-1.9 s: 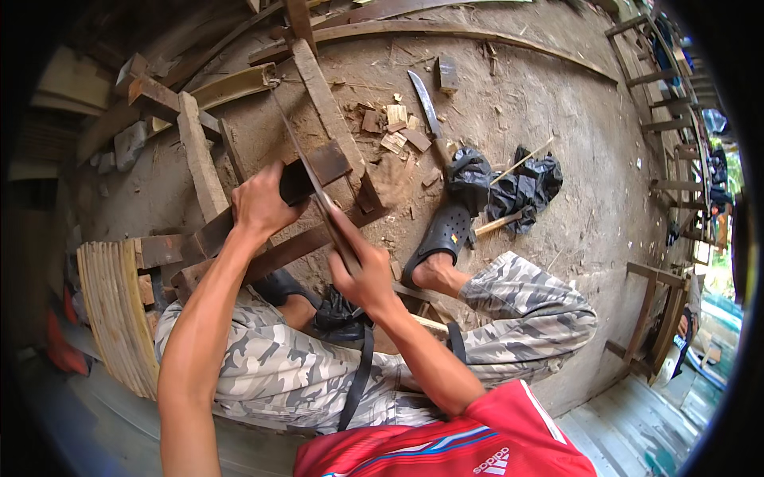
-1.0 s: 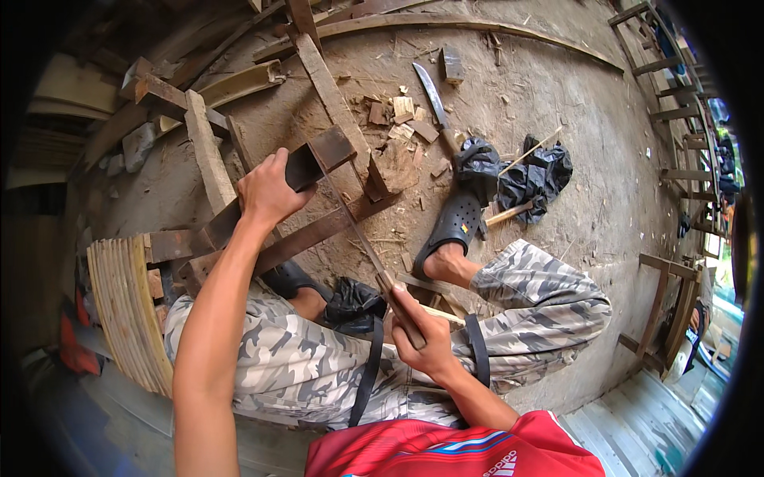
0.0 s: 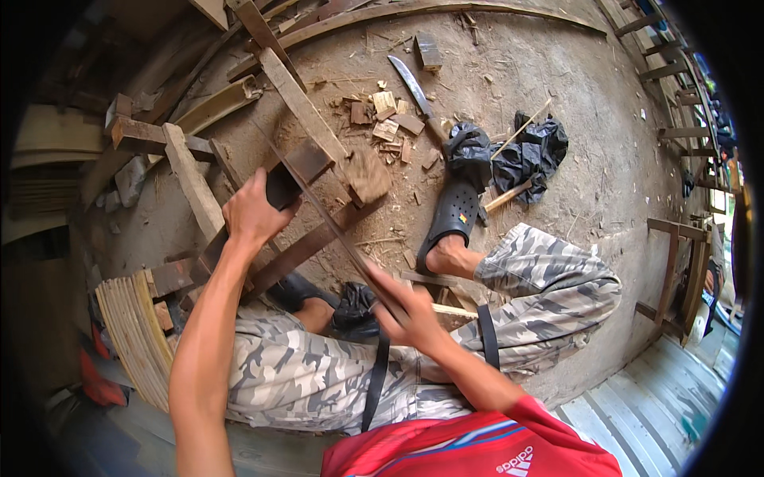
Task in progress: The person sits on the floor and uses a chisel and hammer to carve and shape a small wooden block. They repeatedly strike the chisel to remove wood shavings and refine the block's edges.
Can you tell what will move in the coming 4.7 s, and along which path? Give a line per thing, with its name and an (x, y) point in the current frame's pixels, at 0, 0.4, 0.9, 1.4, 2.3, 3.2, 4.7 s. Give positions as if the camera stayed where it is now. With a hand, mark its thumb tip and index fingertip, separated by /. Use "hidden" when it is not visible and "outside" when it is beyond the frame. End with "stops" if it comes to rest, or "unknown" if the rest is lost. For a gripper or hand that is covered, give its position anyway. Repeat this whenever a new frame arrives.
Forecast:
hand saw with wooden handle: (331, 224) (291, 177) (291, 181) (299, 187) (357, 256) (371, 252) (339, 187)
right hand: (382, 309)/(375, 268) (332, 254)/(322, 210) (339, 269)/(328, 224) (342, 265)/(332, 218) (407, 346)/(398, 300) (409, 316)/(403, 278) (399, 270)/(396, 235)

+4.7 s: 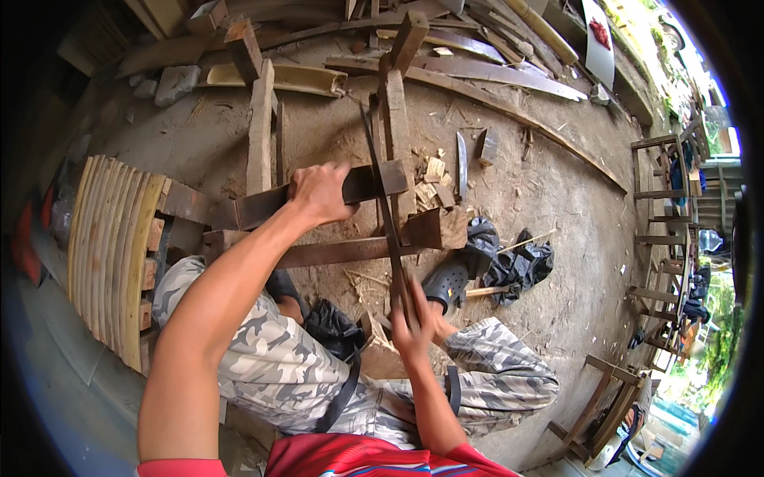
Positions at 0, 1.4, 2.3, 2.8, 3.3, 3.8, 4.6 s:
hand saw with wooden handle: (387, 218) (454, 296) (456, 265) (453, 267) (408, 269) (405, 274) (399, 219)
dark brown wooden beam: (310, 194) (321, 179) (311, 179) (321, 195) stops
left hand: (349, 210)/(339, 177) (386, 189)/(372, 150) (362, 186)/(359, 146) (366, 213)/(374, 171) (363, 219)/(349, 177) (362, 213)/(342, 195) (362, 206)/(339, 191)
right hand: (399, 309)/(412, 280) (450, 386)/(471, 356) (448, 372)/(468, 339) (449, 380)/(470, 347) (414, 372)/(438, 342) (408, 375)/(430, 346) (405, 312)/(426, 271)

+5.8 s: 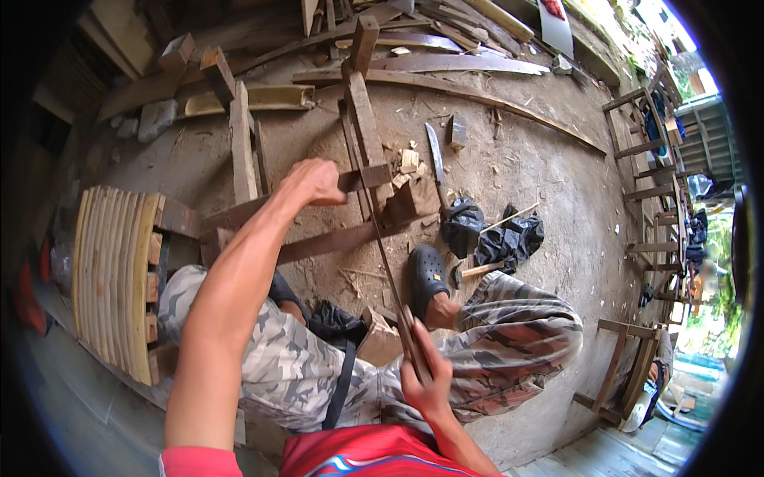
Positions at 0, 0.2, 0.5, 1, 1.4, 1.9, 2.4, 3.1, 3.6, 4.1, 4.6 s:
hand saw with wooden handle: (387, 268) (367, 187) (379, 231) (366, 181) (370, 202) (365, 185) (364, 181) (386, 243) (375, 215) (364, 183) (366, 196)
right hand: (401, 337)/(410, 298) (384, 268)/(394, 229) (399, 301)/(406, 261) (392, 279)/(399, 244) (394, 286)/(401, 245) (393, 277)/(402, 239) (394, 271)/(398, 232) (411, 324)/(415, 282) (396, 291)/(405, 243) (389, 274)/(397, 231) (387, 282)/(398, 241)

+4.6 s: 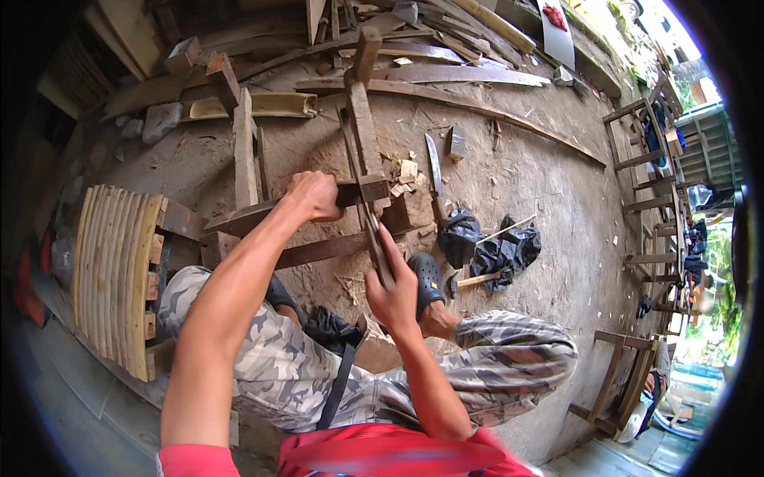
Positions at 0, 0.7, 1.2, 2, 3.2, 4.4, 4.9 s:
hand saw with wooden handle: (363, 205) (382, 257) (371, 221) (387, 278) (364, 202) (435, 334) (418, 298)
left hand: (326, 207)/(316, 203) (329, 208)/(319, 205) (330, 209)/(319, 205) (332, 205)/(323, 200) (329, 202)/(313, 194) (360, 190)/(323, 176) (355, 201)/(328, 177)
right hand: (381, 290)/(393, 250) (405, 338)/(411, 299) (391, 300)/(399, 262) (407, 366)/(415, 327) (367, 270)/(384, 228) (439, 418)/(460, 384) (435, 399)/(453, 366)

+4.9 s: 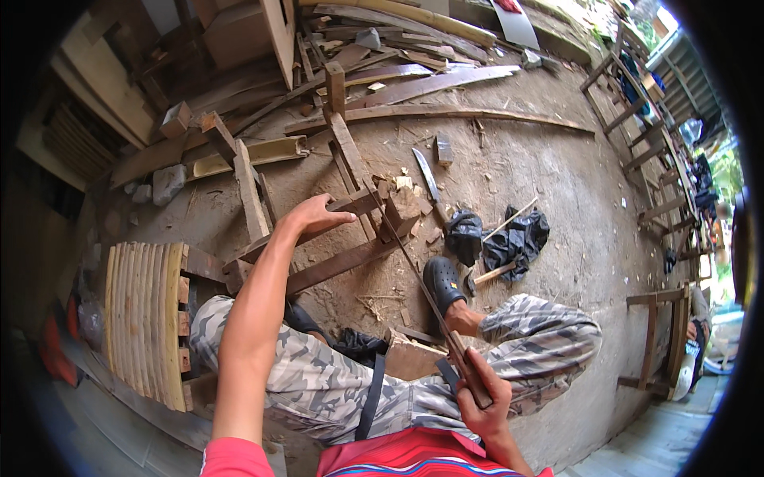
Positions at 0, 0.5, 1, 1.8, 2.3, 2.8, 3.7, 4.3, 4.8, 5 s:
hand saw with wooden handle: (425, 292) (421, 276) (406, 273) (396, 273) (372, 231) (366, 219) (365, 214) (388, 246) (407, 281) (410, 284)
left hand: (355, 221)/(329, 206) (352, 234)/(326, 211) (364, 225)/(324, 206) (344, 232)/(325, 209) stops
right hand: (462, 387)/(472, 349) (457, 371)/(465, 333) (440, 358)/(447, 322) (425, 350)/(429, 311) (396, 294)/(399, 252) (388, 282)/(391, 243) (397, 291)/(400, 249) (422, 326)/(423, 287) (441, 363)/(445, 325) (440, 369)/(445, 330)

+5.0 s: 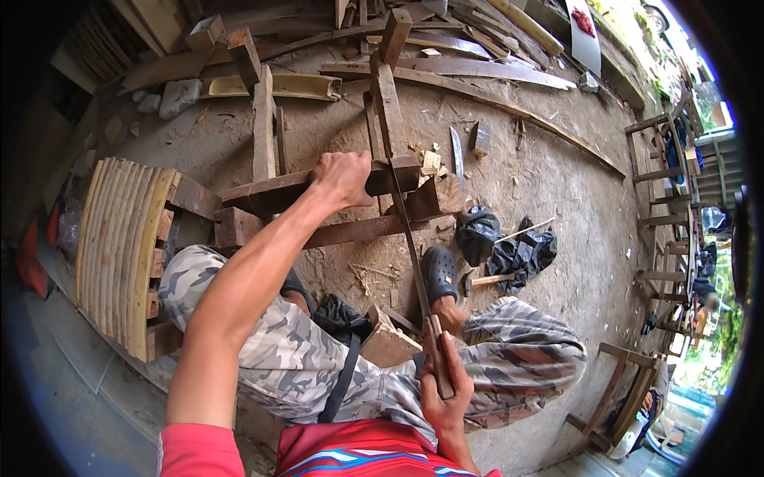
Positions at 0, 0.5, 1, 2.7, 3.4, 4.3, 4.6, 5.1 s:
hand saw with wooden handle: (419, 277) (398, 197) (397, 189) (431, 299) (428, 269) (413, 248) (411, 243) (404, 244)
dark brown wooden beam: (322, 186) (322, 186) (321, 185) (319, 181) (323, 191) (316, 174) stops
left hand: (365, 196)/(352, 172) (361, 194)/(350, 172) (360, 189)/(352, 168) (361, 192)/(350, 163) (353, 185)/(360, 173) (362, 188)/(348, 152) (358, 190)/(348, 143) (359, 185)/(348, 158)
right hand: (425, 375)/(443, 337) (415, 281)/(429, 242) (408, 277)/(421, 234) (432, 391)/(451, 364) (435, 362)/(454, 333) (427, 338)/(444, 304) (416, 332)/(440, 290) (407, 311)/(430, 275)

